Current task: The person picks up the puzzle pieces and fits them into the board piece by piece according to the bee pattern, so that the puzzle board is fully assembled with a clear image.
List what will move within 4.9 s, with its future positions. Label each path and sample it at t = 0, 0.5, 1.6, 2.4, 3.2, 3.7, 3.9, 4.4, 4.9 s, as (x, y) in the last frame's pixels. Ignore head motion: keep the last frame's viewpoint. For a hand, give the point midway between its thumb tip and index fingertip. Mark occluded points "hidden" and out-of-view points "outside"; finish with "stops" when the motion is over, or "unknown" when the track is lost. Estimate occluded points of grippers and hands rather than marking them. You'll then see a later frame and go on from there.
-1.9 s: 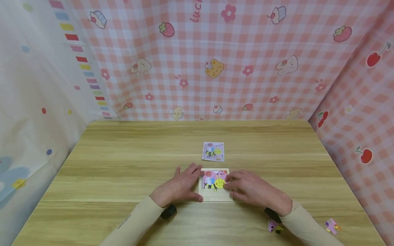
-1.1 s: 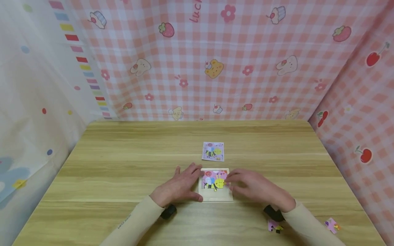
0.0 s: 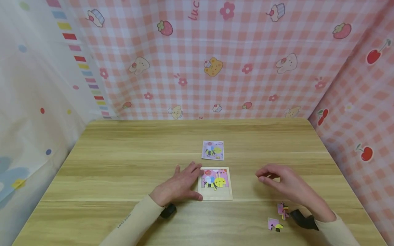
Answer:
pink puzzle piece with a music note and bee tail: (275, 225) (275, 225) (274, 225) (252, 200) (249, 196) (238, 190) (232, 188) (222, 188) (212, 187)
right hand: (254, 176) (261, 184) (263, 209) (244, 193) (244, 190) (234, 181) (229, 180) (218, 179) (210, 178)

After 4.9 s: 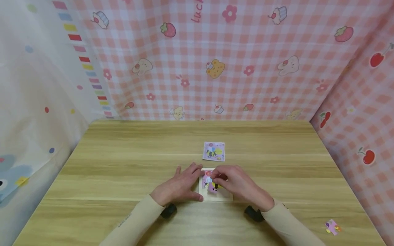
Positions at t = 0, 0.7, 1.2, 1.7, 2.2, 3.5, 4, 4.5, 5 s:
pink puzzle piece with a music note and bee tail: (213, 188) (209, 189) (207, 192) stops
left hand: (204, 182) (203, 182) (203, 182) (203, 182) (203, 183) (203, 183) (202, 188) (200, 194) (200, 194)

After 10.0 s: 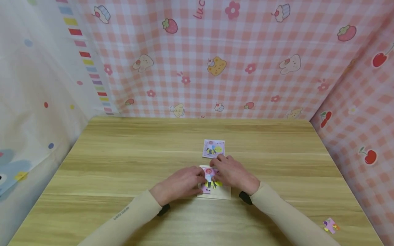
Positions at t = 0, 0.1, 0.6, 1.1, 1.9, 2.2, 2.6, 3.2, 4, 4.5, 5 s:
left hand: (203, 185) (203, 185) (201, 188) (202, 190) (202, 176) stops
right hand: (210, 170) (210, 170) (209, 170) (209, 170) (210, 171) (212, 168) (224, 167) (249, 166) (268, 177) (274, 193) (274, 205)

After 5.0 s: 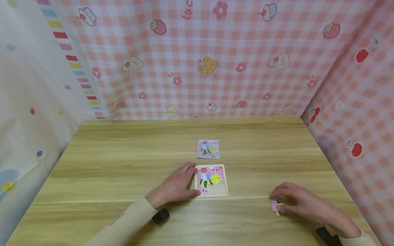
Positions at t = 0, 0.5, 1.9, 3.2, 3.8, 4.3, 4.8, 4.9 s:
pink puzzle piece with yellow and black bee stripes: (278, 207) (278, 207) (255, 186) (228, 176) (217, 180) (215, 181) stops
right hand: (269, 201) (269, 202) (251, 182) (224, 172) (216, 175) (215, 178) (214, 181) (213, 182)

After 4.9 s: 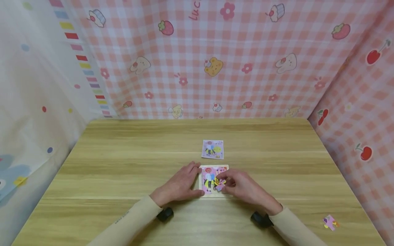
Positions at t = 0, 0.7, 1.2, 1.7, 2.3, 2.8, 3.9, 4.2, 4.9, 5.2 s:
pink puzzle piece with yellow and black bee stripes: (220, 184) (216, 188) stops
right hand: (218, 182) (215, 186) (219, 187) (220, 195) (218, 196) (216, 196) (252, 176) (267, 177) (303, 187) (314, 195)

